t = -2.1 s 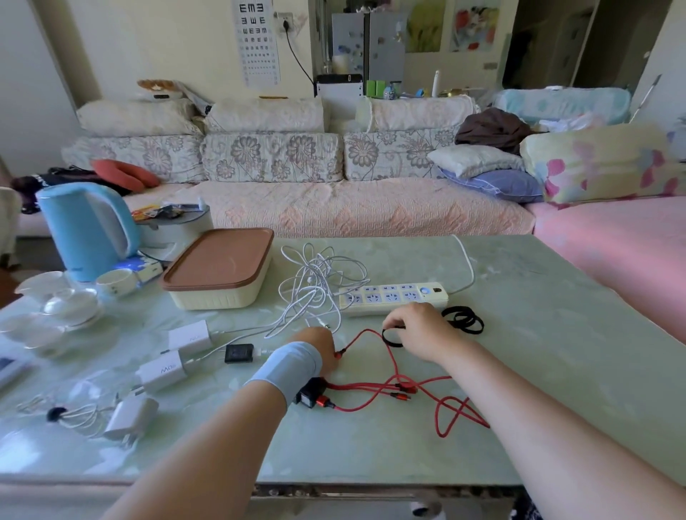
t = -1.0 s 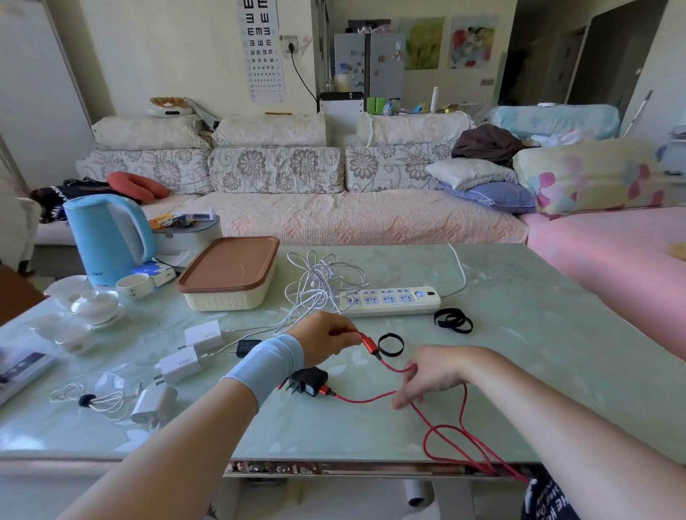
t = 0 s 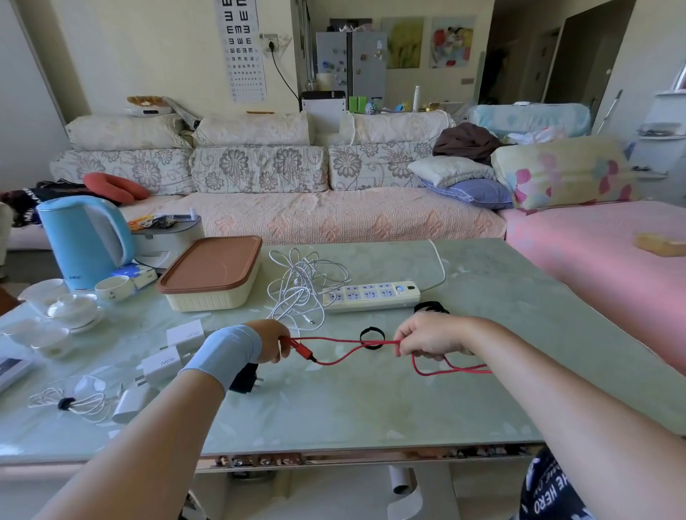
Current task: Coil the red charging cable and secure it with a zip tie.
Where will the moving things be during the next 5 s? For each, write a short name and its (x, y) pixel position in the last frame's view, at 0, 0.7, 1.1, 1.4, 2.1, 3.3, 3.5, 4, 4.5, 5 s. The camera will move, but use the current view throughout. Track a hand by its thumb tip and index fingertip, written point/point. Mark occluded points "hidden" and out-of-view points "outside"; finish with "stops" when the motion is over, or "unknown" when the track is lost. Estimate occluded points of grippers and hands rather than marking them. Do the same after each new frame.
red charging cable with black adapter: (359, 345) (340, 317) (333, 325) (324, 338) (303, 312) (340, 303) (342, 308) (338, 327) (344, 318) (362, 300)
left hand: (268, 345)/(285, 357) (251, 304)/(233, 323) (266, 323)/(235, 340) (260, 340)/(252, 338) (307, 249)/(302, 265) (272, 254)/(264, 279) (278, 277)/(279, 292) (356, 302)/(358, 290) (360, 297)/(348, 314) (341, 269)/(348, 283)
right hand: (405, 352)/(398, 358) (434, 314)/(424, 323) (393, 282)/(413, 300) (376, 300)/(382, 294) (389, 247)/(389, 267) (344, 311)/(357, 327) (353, 304)/(364, 321) (349, 310)/(362, 326) (366, 291)/(375, 310) (342, 304)/(360, 319)

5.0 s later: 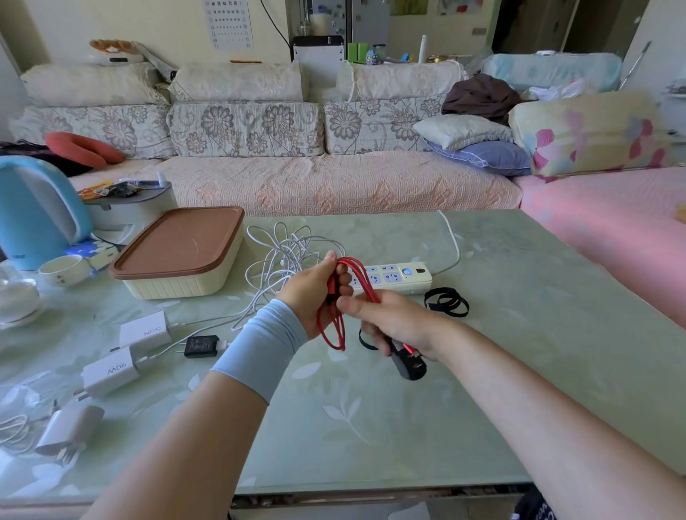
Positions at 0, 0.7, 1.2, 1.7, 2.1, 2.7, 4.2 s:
red charging cable with black adapter: (362, 295) (349, 305) (371, 296) (327, 284) (323, 295) (333, 304) (354, 325)
black cable tie strap: (367, 339) (367, 339) (367, 339) (367, 339) (369, 332) (359, 272) (358, 304)
left hand: (335, 252)/(344, 272) (330, 250)/(325, 263) (353, 261)/(383, 286) (325, 256)/(333, 270) (328, 270)/(336, 276) (338, 288)/(353, 293) (361, 306)/(364, 318)
right hand: (335, 301)/(359, 320) (341, 331)/(345, 340) (356, 300)/(366, 327) (374, 294)/(373, 309) (364, 349)/(371, 344) (366, 286)/(363, 289) (381, 300)/(369, 304)

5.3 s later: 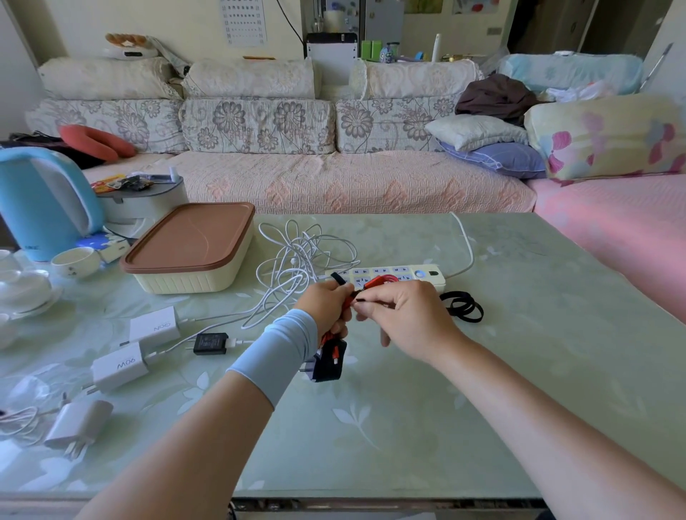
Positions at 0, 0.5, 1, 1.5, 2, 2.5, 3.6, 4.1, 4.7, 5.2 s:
red charging cable with black adapter: (345, 313) (349, 298) (358, 306) (371, 326) (373, 319) (364, 316) (359, 315) (358, 317) (355, 313) (356, 318)
black cable tie strap: (346, 289) (357, 283) (366, 295) (372, 305) (371, 301) (368, 298) (376, 305) (382, 307) (374, 299) (378, 307)
left hand: (350, 287)/(351, 302) (347, 269)/(352, 286) (365, 281)/(370, 302) (375, 304)/(377, 318) (371, 296)/(373, 311) (364, 289)/(363, 308) (372, 293)/(366, 298) (376, 300)/(382, 310) (372, 291)/(375, 302) (373, 297)/(380, 305)
right hand: (360, 303)/(353, 308) (361, 314)/(373, 302) (378, 307)/(369, 303) (383, 309)/(371, 313) (379, 310)/(372, 311) (372, 313)/(367, 308) (380, 305)/(377, 295) (382, 303)/(379, 294) (380, 307)/(377, 301) (375, 314)/(383, 301)

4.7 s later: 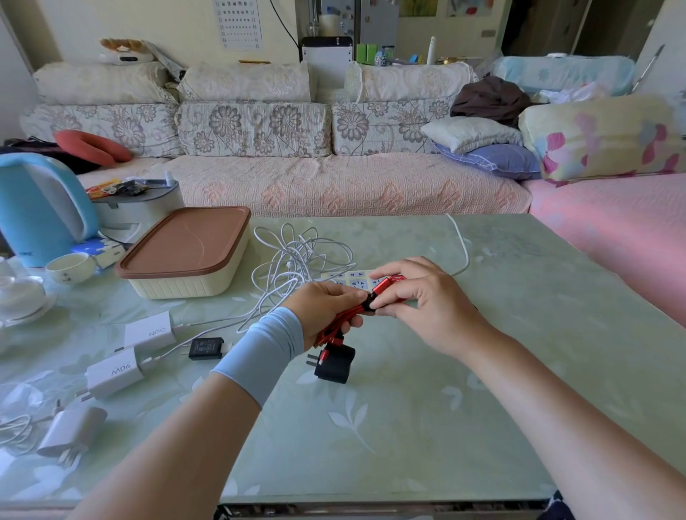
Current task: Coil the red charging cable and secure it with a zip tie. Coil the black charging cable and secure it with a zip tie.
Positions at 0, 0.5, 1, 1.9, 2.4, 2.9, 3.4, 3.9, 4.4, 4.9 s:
red charging cable with black adapter: (349, 316) (352, 322) (350, 320) (251, 310) (116, 374) (103, 390) (117, 391) (92, 392) (63, 381) (68, 384)
black cable tie strap: (369, 302) (374, 310) (373, 308) (240, 286) (91, 373) (69, 395) (58, 392) (47, 389) (34, 386) (33, 389)
black charger with white cable: (206, 348) (206, 348) (206, 348) (206, 348) (206, 348) (206, 348) (206, 348) (206, 348) (223, 347) (239, 346)
white charger with white cable: (114, 373) (114, 373) (114, 373) (114, 373) (114, 373) (114, 373) (112, 348) (137, 336) stops
left hand: (366, 294)/(370, 305) (368, 300)/(375, 308) (369, 308)/(368, 308) (221, 289)/(208, 263) (47, 365)/(41, 346) (4, 390)/(57, 364) (45, 402)/(81, 389) (29, 436)/(54, 404) (105, 434)/(121, 368) (224, 370)/(238, 339)
right hand: (374, 310)/(371, 304) (370, 317)/(378, 303) (368, 316)/(372, 286) (265, 344)/(264, 338) (136, 390)/(143, 358) (102, 394)/(109, 376) (104, 360)/(99, 350) (107, 386)/(106, 370) (160, 345)/(142, 357) (257, 360)/(236, 351)

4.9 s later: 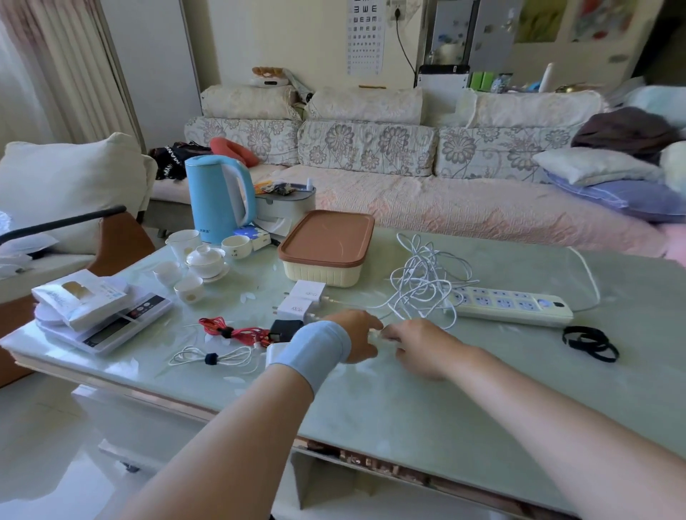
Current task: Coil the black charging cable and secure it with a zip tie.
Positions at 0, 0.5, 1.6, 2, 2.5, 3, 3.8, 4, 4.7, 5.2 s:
black charger with white cable: (377, 332) (439, 402) (509, 416) (519, 420) (548, 470) (552, 470) (560, 468) (547, 464) (538, 466) (528, 475)
left hand: (375, 348)/(382, 326) (458, 344)/(436, 357) (480, 285)/(492, 257) (467, 274)/(463, 285) (458, 343)/(438, 325) (464, 304)/(474, 317) (485, 271)/(461, 296) (458, 254)/(425, 275) (409, 238)/(397, 258) (380, 265)/(372, 271)
right hand: (400, 346)/(379, 335) (475, 360)/(473, 342) (517, 277)/(503, 295) (548, 279)/(530, 313) (507, 348)/(478, 323) (489, 326)/(474, 274) (494, 303)/(511, 313) (513, 290)/(514, 292) (518, 279)/(508, 281) (509, 300)/(524, 327)

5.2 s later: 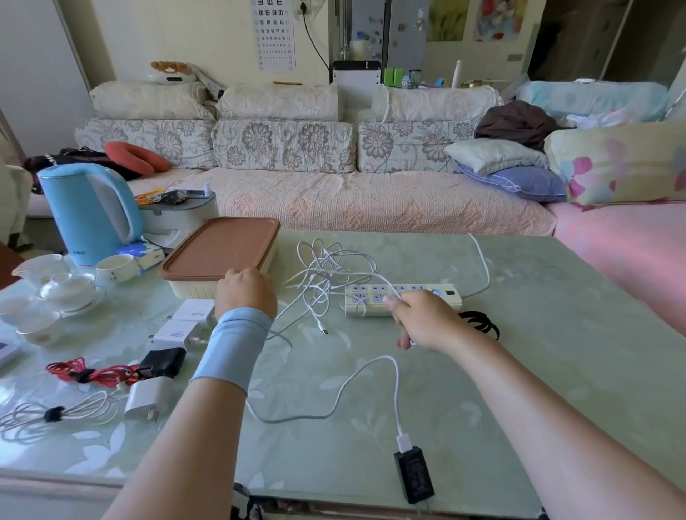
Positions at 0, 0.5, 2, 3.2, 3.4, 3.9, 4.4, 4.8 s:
black charger with white cable: (414, 474) (415, 464) (418, 457) (419, 457) (417, 458) (414, 473) (412, 474) (413, 442)
left hand: (258, 277)/(254, 283) (320, 289)/(334, 293) (250, 261)/(242, 285) (280, 240)/(264, 276) (255, 236)/(248, 274) (272, 277)/(290, 243) (359, 289)/(368, 296) (377, 345)/(375, 331)
right hand: (387, 299)/(401, 325) (376, 324)/(378, 319) (375, 295)/(420, 317) (356, 328)/(358, 337) (381, 333)/(390, 343) (386, 287)/(380, 298) (364, 300)/(374, 279) (389, 340)/(376, 294)

